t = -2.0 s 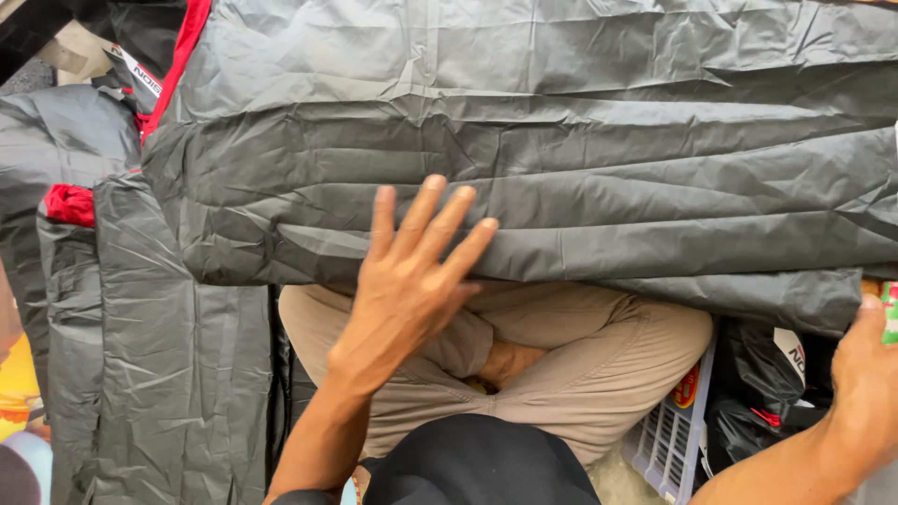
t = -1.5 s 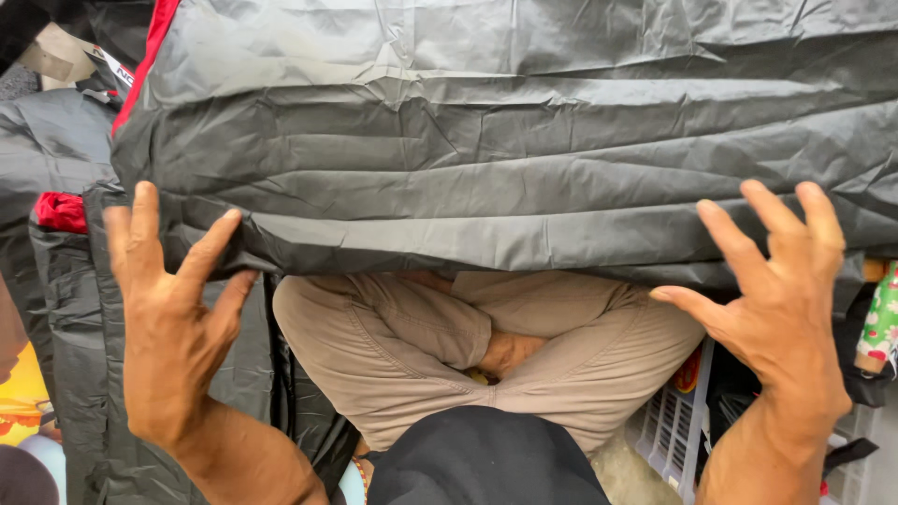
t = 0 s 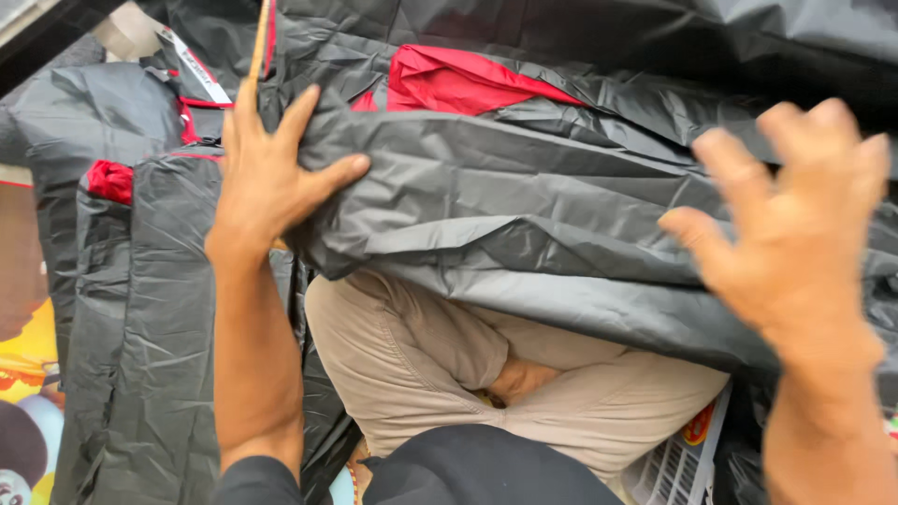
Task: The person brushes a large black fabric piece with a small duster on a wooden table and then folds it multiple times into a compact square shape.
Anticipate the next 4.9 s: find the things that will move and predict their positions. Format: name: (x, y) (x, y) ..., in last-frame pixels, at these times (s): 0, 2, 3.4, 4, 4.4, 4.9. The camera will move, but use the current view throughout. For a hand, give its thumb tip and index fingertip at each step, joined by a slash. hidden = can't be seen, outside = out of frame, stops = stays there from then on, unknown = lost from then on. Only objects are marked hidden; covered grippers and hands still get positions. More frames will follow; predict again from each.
black fabric garment with red lining: (575, 175) (575, 194) (527, 185) (570, 189) stops
feather duster with green handle: hidden outside (462, 210) (482, 166) (616, 169) (608, 95)
left hand: (364, 173)/(315, 99) (577, 208)/(590, 152) (461, 369)/(437, 366) (523, 345)/(520, 324) (512, 296)/(542, 268) (492, 350)/(515, 324)
right hand: (662, 224)/(714, 148) outside (653, 284)/(690, 251) (494, 461)/(569, 300) (653, 388)/(661, 342) (644, 290)/(645, 240)

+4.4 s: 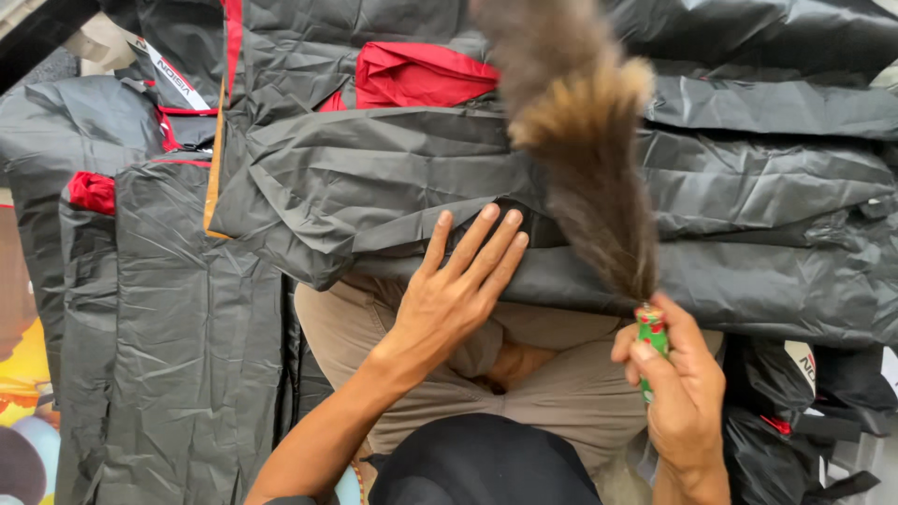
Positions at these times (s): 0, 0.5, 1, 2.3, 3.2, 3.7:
black fabric garment with red lining: (540, 175) (540, 175) (540, 175) (540, 175) (540, 175) (561, 177)
feather duster with green handle: (589, 140) (573, 67) (695, 30) (335, 34) hidden hidden
left hand: (497, 274)/(525, 244) (483, 330)/(502, 302) (479, 318)/(498, 298) (493, 311)/(497, 292) (491, 319)/(515, 290) (490, 305)/(522, 273)
right hand: (643, 355)/(648, 310) (627, 259)/(623, 209) (727, 208)/(742, 156) (417, 199)/(393, 140) outside (722, 419)/(834, 350)

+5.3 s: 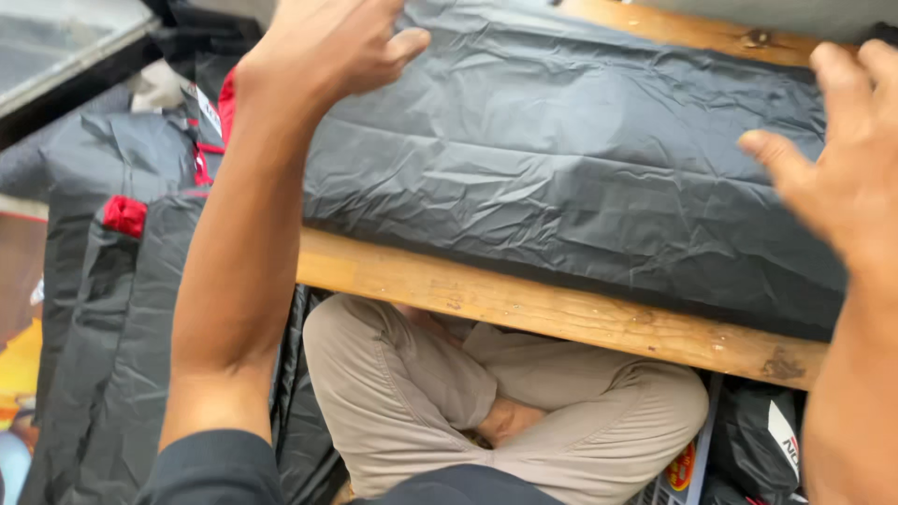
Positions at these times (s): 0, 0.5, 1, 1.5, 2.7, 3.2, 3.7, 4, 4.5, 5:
black fabric garment with red lining: (575, 168) (556, 174) (576, 189) (583, 218) (565, 266) (561, 246) (556, 181) (531, 243) (522, 244) (519, 248)
left hand: (419, 44)/(383, 37) (290, 150)/(263, 175) (312, 162)/(280, 118) (371, 144)/(335, 86) (505, 184)/(531, 83) (409, 165)/(411, 109) (349, 179)/(359, 186) (341, 287)/(377, 273) (376, 305)/(405, 286) (382, 309)/(409, 289)
right hand: (752, 144)/(831, 58) (619, 266)/(646, 212) (608, 344)/(631, 271) (633, 344)/(653, 277) (694, 219)/(692, 196) (792, 255)/(784, 201) (725, 344)/(747, 315) (668, 389)/(660, 341) (685, 416)/(654, 347) (676, 413)/(629, 347)

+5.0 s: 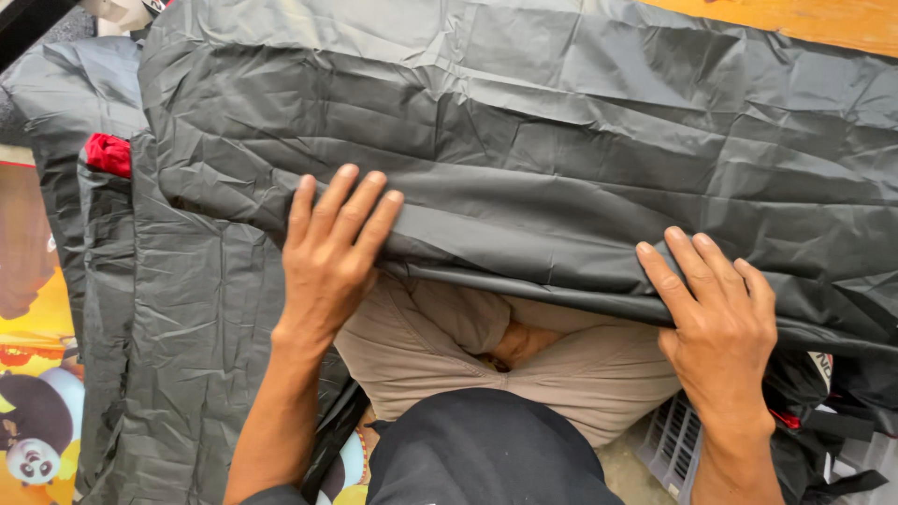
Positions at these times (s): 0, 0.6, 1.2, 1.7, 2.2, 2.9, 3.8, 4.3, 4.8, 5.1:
black fabric garment with red lining: (526, 161) (521, 158) (521, 150) (515, 161) (489, 143) (527, 137) (567, 126) (576, 129) (587, 122) (591, 124)
left hand: (370, 231)/(398, 207) (247, 206)/(276, 192) (371, 215)/(358, 201) (354, 202)/(350, 191) (205, 197)/(207, 101) (225, 127)/(220, 105) (281, 98)/(247, 90) (264, 84)/(239, 77) (316, 79)/(349, 65) (475, 219)/(487, 123)
right hand: (698, 322)/(648, 255) (760, 320)/(682, 254) (728, 288)/(682, 251) (702, 280)/(697, 265) (702, 228)/(708, 236) (721, 288)/(739, 230) (708, 197)/(752, 117) (678, 178)/(728, 174) (677, 132)/(736, 65) (676, 131)/(750, 101)

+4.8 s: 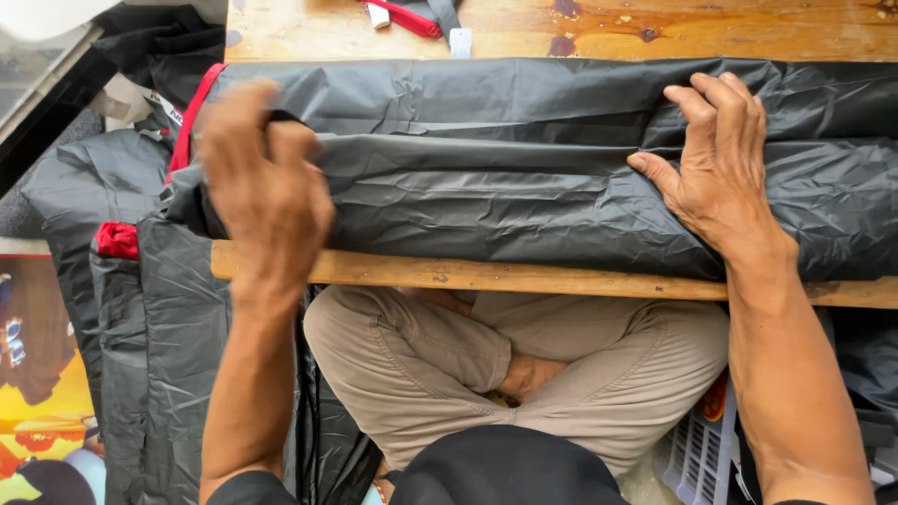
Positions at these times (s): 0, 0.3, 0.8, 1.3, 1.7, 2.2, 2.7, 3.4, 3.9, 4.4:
black fabric garment with red lining: (540, 168) (547, 166) (539, 161) (540, 225) (537, 221) (544, 217) (523, 217) (516, 219) (536, 229) (498, 241)
left hand: (283, 163)/(310, 148) (449, 267)/(450, 176) (334, 231)/(382, 164) (241, 268)/(275, 236) (284, 203)/(280, 150) (319, 190)/(311, 126) (505, 205)/(488, 168) (491, 203)/(489, 159) (495, 198)/(471, 180) (475, 205)/(462, 212)
right hand: (634, 162)/(676, 98) (632, 162)/(693, 131) (693, 272)/(706, 204) (783, 298)/(747, 280) (786, 230)/(773, 195) (744, 211)/(787, 201) (743, 211)/(788, 199) (564, 210)/(618, 156) (826, 197)/(881, 167) (554, 234)/(560, 184)

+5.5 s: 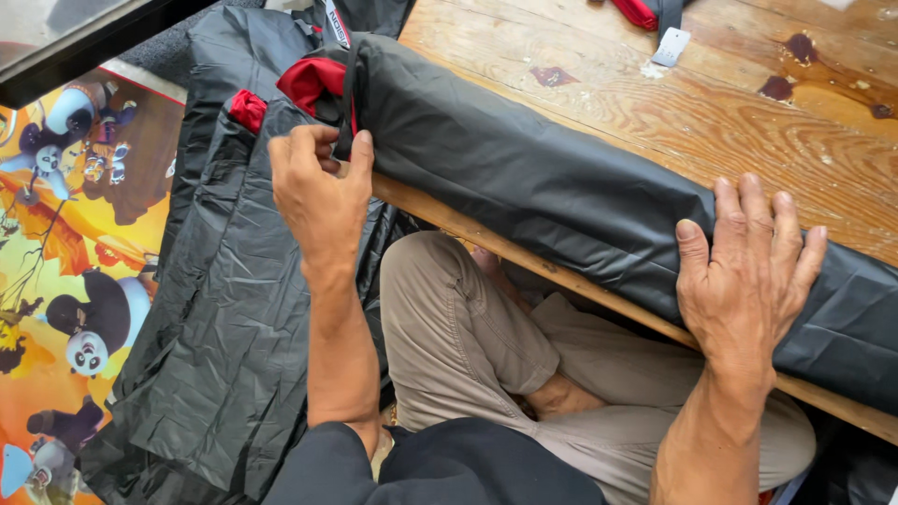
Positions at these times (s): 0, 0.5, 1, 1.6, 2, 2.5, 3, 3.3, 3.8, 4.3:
black fabric garment with red lining: (631, 217) (634, 217) (704, 254) (661, 222) (699, 245) stops
left hand: (362, 145)/(338, 149) (329, 117)/(330, 113) (729, 283)/(751, 200) (467, 95)/(460, 40) (596, 151)/(611, 65) (669, 217)/(697, 167) (671, 228)/(699, 175) stops
right hand: (688, 231)/(728, 193) (687, 230)/(732, 190) (702, 240)/(748, 193) (718, 234)/(761, 189) (705, 230)/(756, 185) (859, 299)/outside outside (790, 300)/(838, 253) outside outside

